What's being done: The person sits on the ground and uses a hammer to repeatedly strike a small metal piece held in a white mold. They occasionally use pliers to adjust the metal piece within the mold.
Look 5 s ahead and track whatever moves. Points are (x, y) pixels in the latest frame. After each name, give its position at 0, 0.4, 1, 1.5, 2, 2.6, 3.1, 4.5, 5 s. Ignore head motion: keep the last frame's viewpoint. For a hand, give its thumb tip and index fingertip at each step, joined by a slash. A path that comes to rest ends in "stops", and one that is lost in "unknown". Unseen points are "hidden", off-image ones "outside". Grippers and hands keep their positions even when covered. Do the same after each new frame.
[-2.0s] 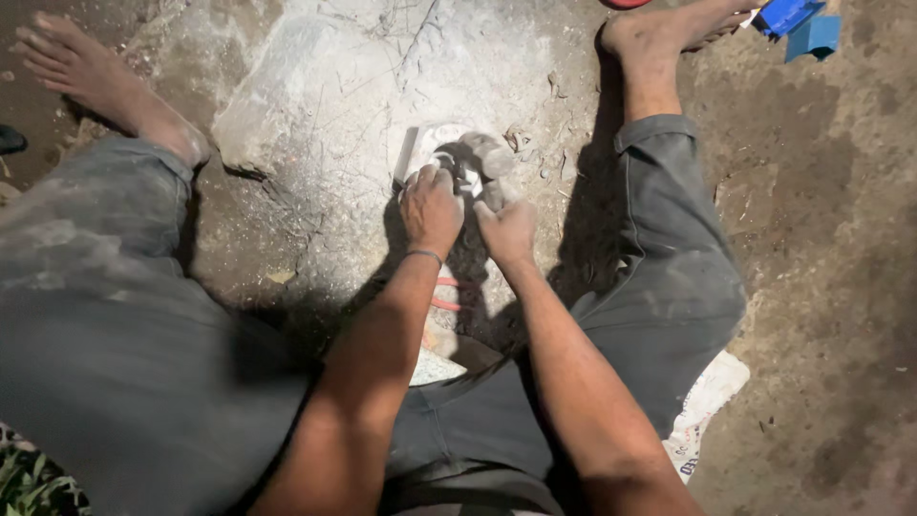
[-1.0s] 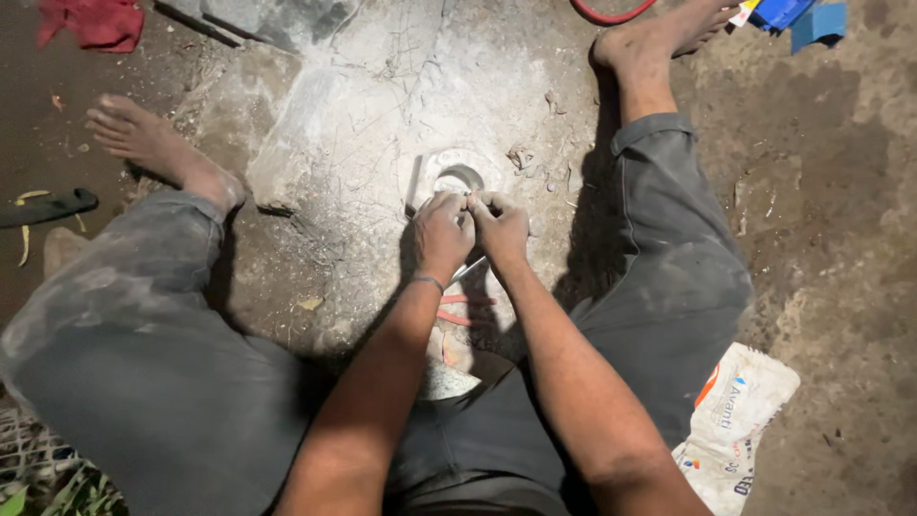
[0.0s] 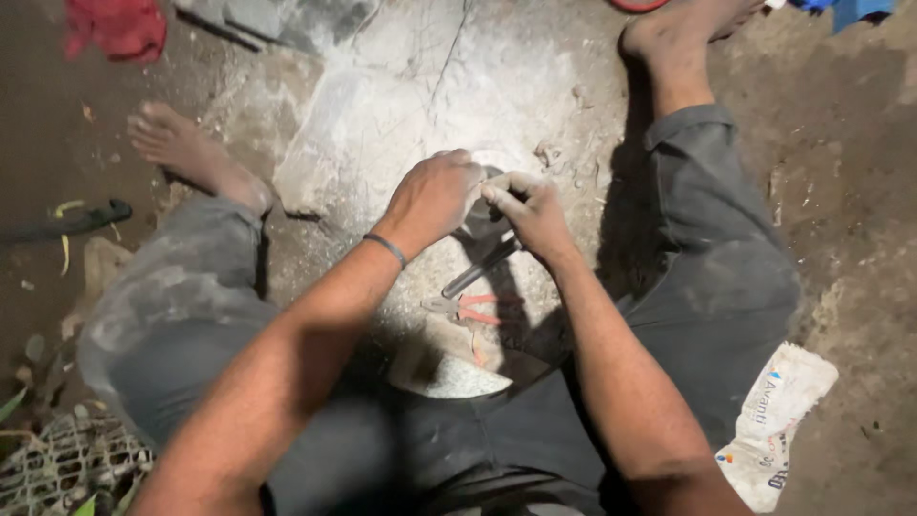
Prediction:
metal hammer: (491, 261) (496, 249) (537, 223) (524, 188) (537, 208) (493, 297) stops
small thin metal piece: (480, 185) (476, 197) (468, 193) (470, 191) (472, 191) (507, 209) (486, 200) (456, 188) (459, 184)
left hand: (470, 192)/(468, 190) (476, 208)/(474, 206) (467, 209)/(464, 206) (472, 197)/(466, 198) (473, 200)/(468, 204) (489, 216)/(499, 217) (377, 152)/(370, 134) (357, 130)/(340, 98) (351, 129)/(347, 109)
right hand: (486, 190)/(486, 195) (503, 254)/(499, 262) (528, 213)/(524, 221) (506, 195)/(514, 176) (526, 210)/(524, 219) (512, 215)/(499, 205) (489, 205)/(496, 199) (467, 201)/(473, 195) (460, 206)/(468, 200)

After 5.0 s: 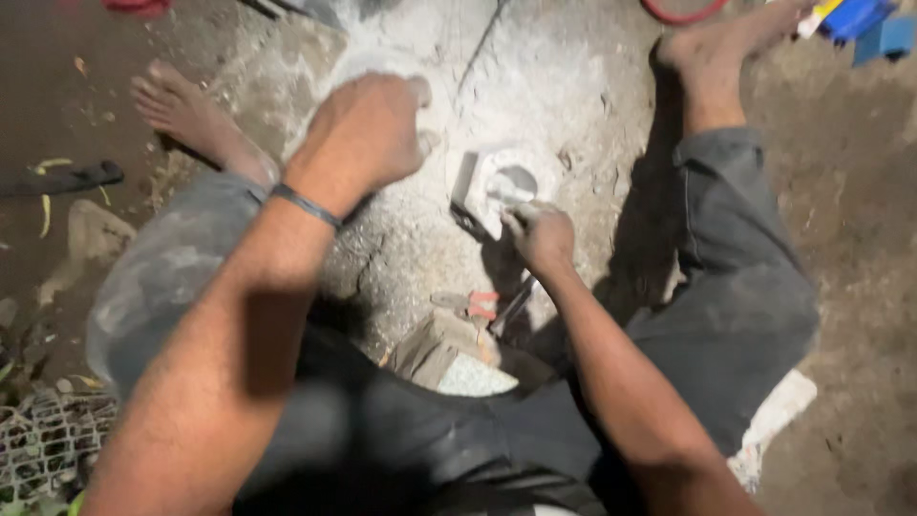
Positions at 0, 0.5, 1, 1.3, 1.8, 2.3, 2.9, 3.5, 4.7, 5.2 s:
red-handled pliers: (471, 304) (471, 304) (471, 304) (471, 304) (463, 334) (478, 302) (505, 244) (514, 225) stops
small thin metal piece: (500, 199) (496, 206) (516, 179) (509, 186) (473, 163) (462, 146) (466, 152) (471, 158) (463, 153) (437, 137)
left hand: (417, 137)/(414, 117) (421, 147)/(412, 124) (451, 168)/(445, 159) (506, 201)/(507, 182) (477, 143)/(488, 137) (473, 134)/(484, 120) (447, 126)/(451, 114) (462, 166)/(470, 153) (459, 164)/(462, 152) (436, 143)/(436, 131)
right hand: (500, 221)/(507, 215) (507, 206)/(510, 201) (518, 196)/(520, 183) (508, 203)/(512, 201) (469, 335)/(478, 309) (462, 322)/(467, 314) (486, 276)/(485, 304) (506, 270)/(512, 243) (504, 268)/(514, 236) (502, 273)/(512, 258)

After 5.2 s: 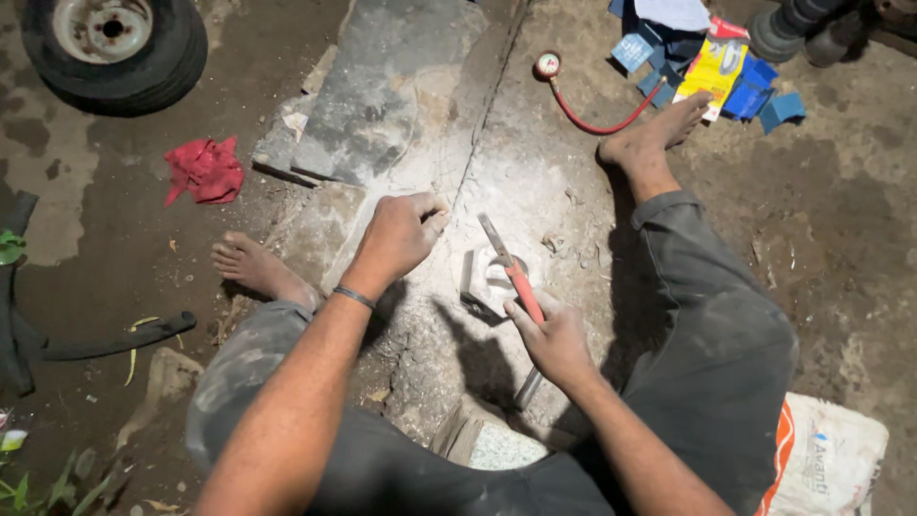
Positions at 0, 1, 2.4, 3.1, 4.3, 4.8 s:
red-handled pliers: (513, 271) (506, 261) (517, 333) (488, 383) stops
whitish crumpled scrap: hidden hidden (323, 188) (345, 189) (390, 183) hidden
left hand: (441, 217)/(440, 210) (451, 227)/(454, 223) (362, 173)/(351, 176) (397, 206)/(389, 206) (448, 232)/(433, 199) (431, 238)/(417, 212)
right hand: (509, 306)/(515, 295) (519, 308)/(523, 276) (515, 376)/(527, 393) (516, 359)/(522, 349) (509, 243)/(509, 239) (712, 336)/(713, 342)

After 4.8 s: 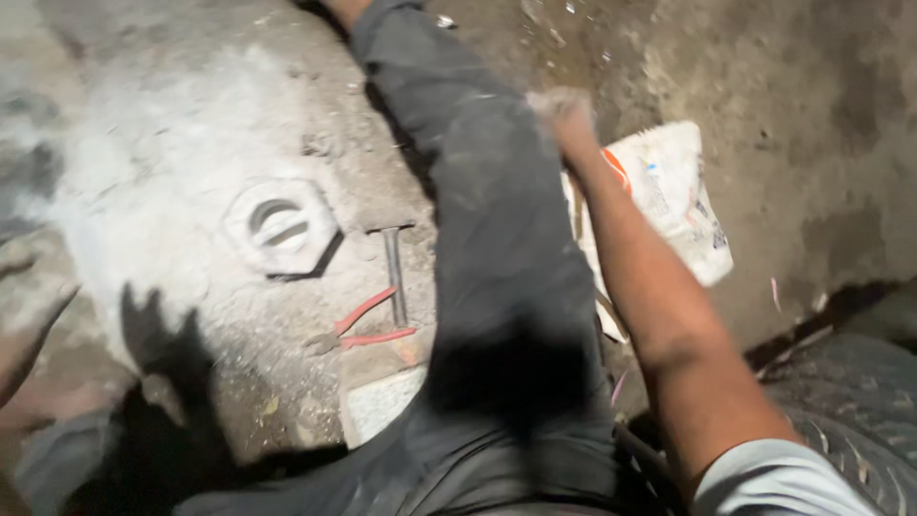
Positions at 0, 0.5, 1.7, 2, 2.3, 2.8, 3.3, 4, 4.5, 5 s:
metal hammer: (394, 265) (394, 265) (394, 265) (394, 265) (394, 265) (418, 244) (325, 200) (279, 232) (278, 206) (299, 196)
small thin metal piece: hidden hidden hidden (231, 188) (236, 202) (271, 220) (286, 211) (292, 213) stops
left hand: (146, 243)/(104, 223) (172, 249)/(137, 228) (179, 219)/(163, 201) (227, 201)/(237, 193) (227, 215)/(224, 206) (261, 220)/(260, 216) (269, 218)/(268, 213) (268, 225)/(274, 213) (292, 223)/(292, 222) (297, 224)/(299, 225)
right hand: (560, 133)/(565, 137) (603, 199)/(632, 199) (337, 99)/(341, 87) (231, 195)/(228, 180) (347, 197)/(367, 194) (418, 242)/(438, 235) (344, 201)/(350, 208) (291, 217)/(308, 224) (301, 208)/(315, 218) (324, 203)/(328, 209)

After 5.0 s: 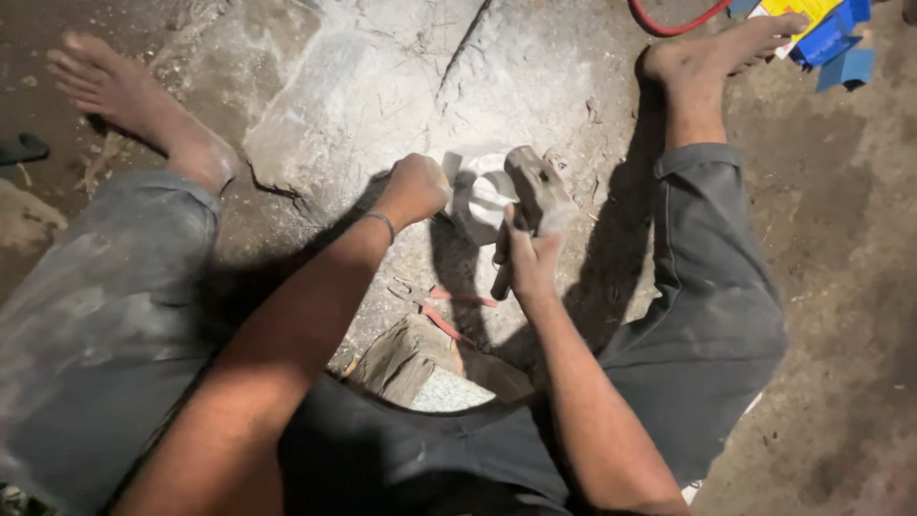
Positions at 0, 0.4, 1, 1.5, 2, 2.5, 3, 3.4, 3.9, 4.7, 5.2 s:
metal hammer: (527, 219) (505, 223) (496, 232) (482, 237) (490, 235) (495, 252) (458, 278) (458, 278) hidden hidden hidden
small thin metal piece: (458, 190) (458, 191) (459, 194) (461, 195) (464, 196) (467, 197) (492, 203) (484, 210) hidden hidden hidden
left hand: (445, 191)/(442, 192) (449, 191)/(446, 188) (447, 192)/(449, 192) (447, 194)/(447, 192) (452, 194)/(447, 183) (452, 193)/(452, 183) (483, 214)/(479, 205) (459, 182)/(459, 179) (465, 165)/(468, 159) (401, 71)/(403, 51) outside
right hand: (512, 221)/(505, 226) (492, 226)/(489, 247) (477, 228)/(477, 230) (473, 225)/(477, 234) (475, 232)/(477, 244) (480, 256)/(494, 259) (500, 219)/(499, 213) (499, 220)/(499, 220) (488, 217)/(504, 207) (411, 132)/(430, 128) (361, 115)/(385, 110)

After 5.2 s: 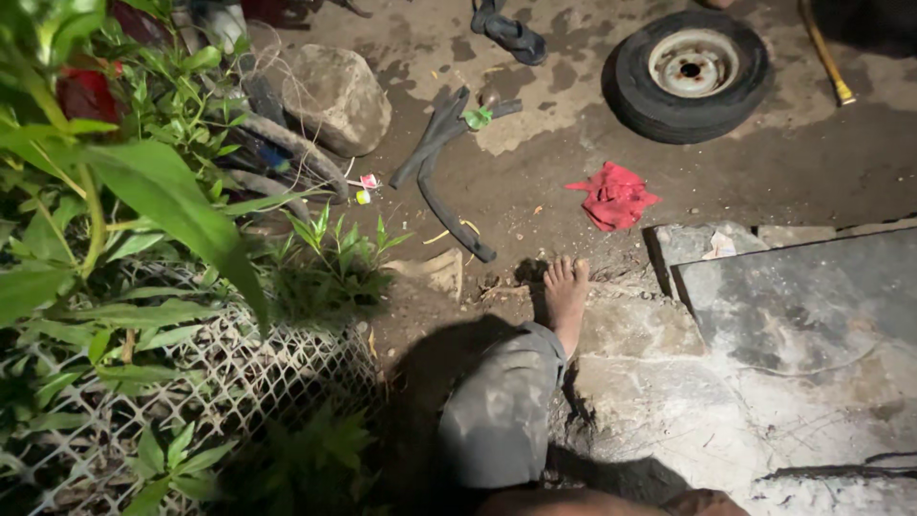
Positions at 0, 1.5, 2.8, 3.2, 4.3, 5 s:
left hand: (584, 266)/(581, 255) outside outside outside outside outside
right hand: (618, 470)/(635, 483) outside outside outside outside outside

